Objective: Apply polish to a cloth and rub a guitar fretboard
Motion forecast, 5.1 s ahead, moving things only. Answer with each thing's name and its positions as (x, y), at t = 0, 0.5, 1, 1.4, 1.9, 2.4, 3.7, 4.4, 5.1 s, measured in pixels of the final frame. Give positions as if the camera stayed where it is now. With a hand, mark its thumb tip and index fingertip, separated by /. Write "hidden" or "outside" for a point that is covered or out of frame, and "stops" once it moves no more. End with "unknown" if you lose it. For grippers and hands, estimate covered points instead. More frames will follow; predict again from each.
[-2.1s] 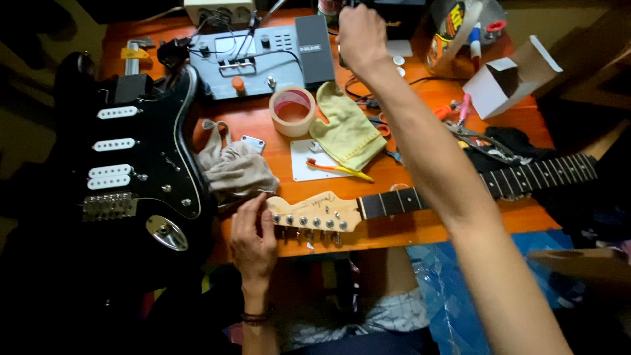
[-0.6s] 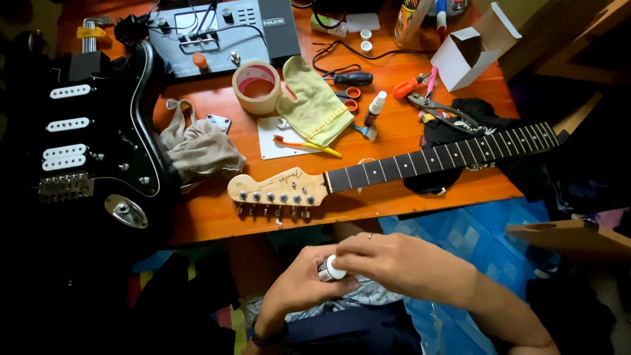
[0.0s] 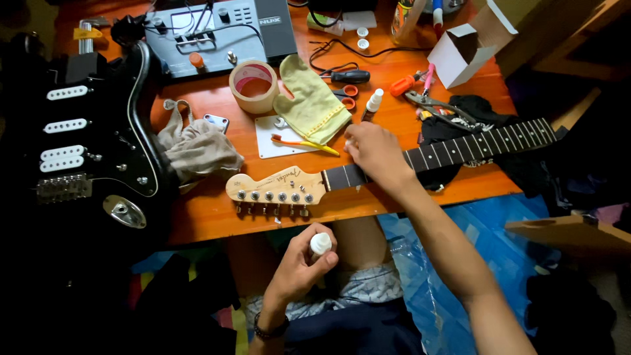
small white polish bottle: (318, 247) (327, 224) (365, 196) (389, 221) (391, 235) (398, 236) (462, 160) (460, 160) (444, 183)
yellow-green cloth: (312, 105) (312, 105) (312, 105) (312, 105) (311, 105) (310, 107) (298, 110) stops
black cloth with white print: (461, 126) (461, 126) (461, 126) (461, 126) (461, 126) (461, 126) (472, 124) (480, 127) (461, 139)
left hand: (338, 253)/(333, 249) (331, 232)/(338, 220) (320, 189)/(325, 163) (280, 108)/(281, 94) (295, 95)/(274, 95) (298, 73)/(297, 78) (442, 121)/(436, 116) (452, 90)/(450, 94) (405, 169)/(400, 163)
right hand: (347, 145)/(349, 140) (344, 208)/(338, 189) (376, 210)/(366, 183) (406, 231)/(388, 210) (405, 243)/(387, 228) (412, 244)/(394, 228) (441, 154)/(456, 152) (439, 156)/(454, 158) (449, 189)/(443, 173)

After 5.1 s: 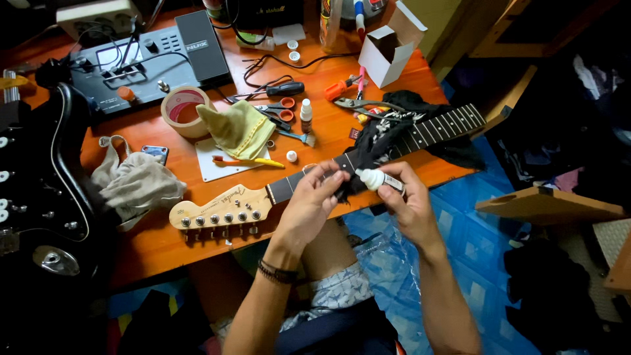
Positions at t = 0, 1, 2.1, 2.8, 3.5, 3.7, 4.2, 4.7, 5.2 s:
small white polish bottle: (380, 180) (401, 192) (380, 174) (383, 177) (380, 179) (383, 177) (368, 99) (326, 112) (326, 113)
black cloth with white print: (385, 136) (380, 152) (369, 143) (369, 145) (368, 143) (370, 145) (366, 160) (359, 164) (366, 159)
left hand: (342, 172)/(338, 167) (363, 192)/(355, 193) (330, 181)/(342, 178) (329, 186)/(339, 185) (333, 177)/(344, 175) (331, 185)/(341, 183) (346, 190)/(355, 184) (347, 188)/(356, 180) (343, 179)/(350, 177)
right hand: (383, 186)/(379, 170) (413, 194)/(401, 181) (364, 176)/(370, 159) (367, 176)/(374, 160) (368, 179)/(374, 164) (371, 179)/(379, 164) (357, 115)/(363, 89) (321, 124)/(325, 107) (367, 131)/(353, 127)

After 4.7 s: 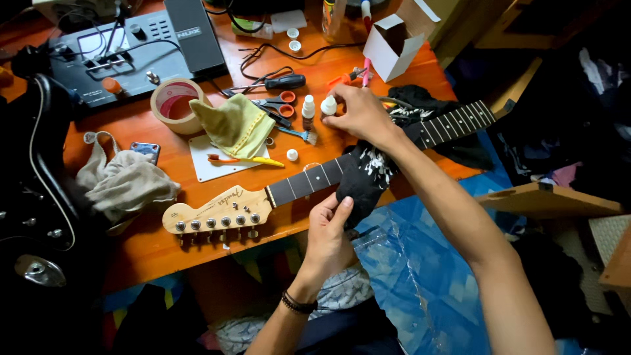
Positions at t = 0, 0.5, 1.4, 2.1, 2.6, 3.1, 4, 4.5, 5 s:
black cloth with white print: (369, 170) (374, 163) (472, 60) (500, 50) (557, 68) outside (428, 302) (386, 198) (392, 211)
left hand: (354, 193)/(363, 185) (349, 182)/(356, 180) outside/(445, 7) outside unknown
right hand: (324, 121)/(328, 102) (376, 133)/(362, 128) (432, 152)/(450, 101) (423, 149)/(418, 127) (433, 153)/(431, 128) unknown

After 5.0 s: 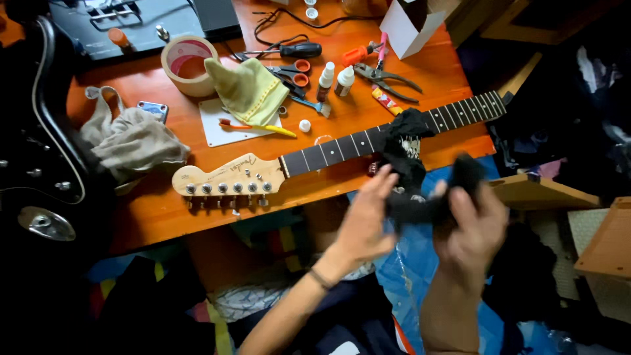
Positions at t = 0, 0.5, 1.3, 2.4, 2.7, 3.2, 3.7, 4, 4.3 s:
black cloth with white print: (412, 177) (432, 271) (350, 224) (425, 188) (453, 173) (458, 177) (480, 170) (462, 174) (388, 160)
left hand: (390, 225)/(396, 177) (372, 242)/(374, 239) (298, 187)/(282, 149) (281, 178)/(286, 152) (281, 179)/(284, 152) (280, 178)/(282, 154) (280, 177)/(279, 152) (281, 182)/(283, 150) (276, 190)/(275, 161)
right hand: (456, 187)/(453, 179) (493, 265)/(497, 274) (369, 172)/(356, 159) (470, 139)/(453, 122) (488, 126)/(469, 110) (504, 119)/(486, 109) (528, 120)/(513, 108) (492, 133)/(476, 131) (406, 163)/(397, 159)

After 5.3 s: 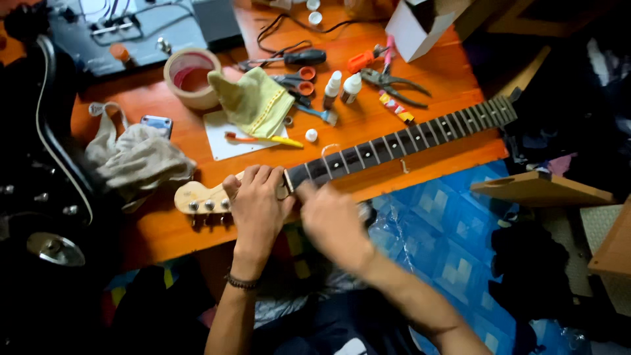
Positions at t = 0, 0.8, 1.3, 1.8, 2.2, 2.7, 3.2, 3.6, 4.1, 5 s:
black cloth with white print: (302, 183) (327, 173) (345, 157) (337, 174) (336, 160) (315, 170) (328, 171) (302, 185) (301, 170) (307, 167)
right hand: (315, 198)/(315, 193) (330, 201)/(323, 190) (345, 185)/(342, 179) (348, 193)/(340, 181) (348, 182)/(339, 171) (332, 188)/(328, 187) (334, 198)/(327, 188) (313, 207)/(306, 194) (304, 197)/(309, 191) (312, 195)/(305, 182)

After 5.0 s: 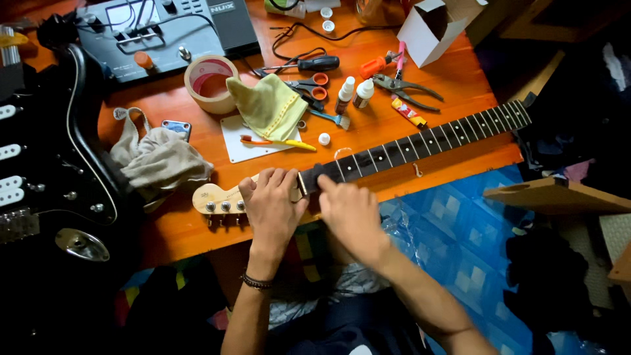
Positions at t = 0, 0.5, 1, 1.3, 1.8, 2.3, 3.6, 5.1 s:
black cloth with white print: (319, 172) (336, 180) (354, 181) (356, 180) (359, 179) (367, 157) (380, 166) (363, 170)
right hand: (324, 199)/(317, 186) (343, 195)/(345, 195) (357, 206)/(352, 193) (365, 204)/(357, 189) (363, 203)/(358, 193) (376, 185)/(365, 177) (390, 188)/(378, 177) (373, 190)/(362, 178)

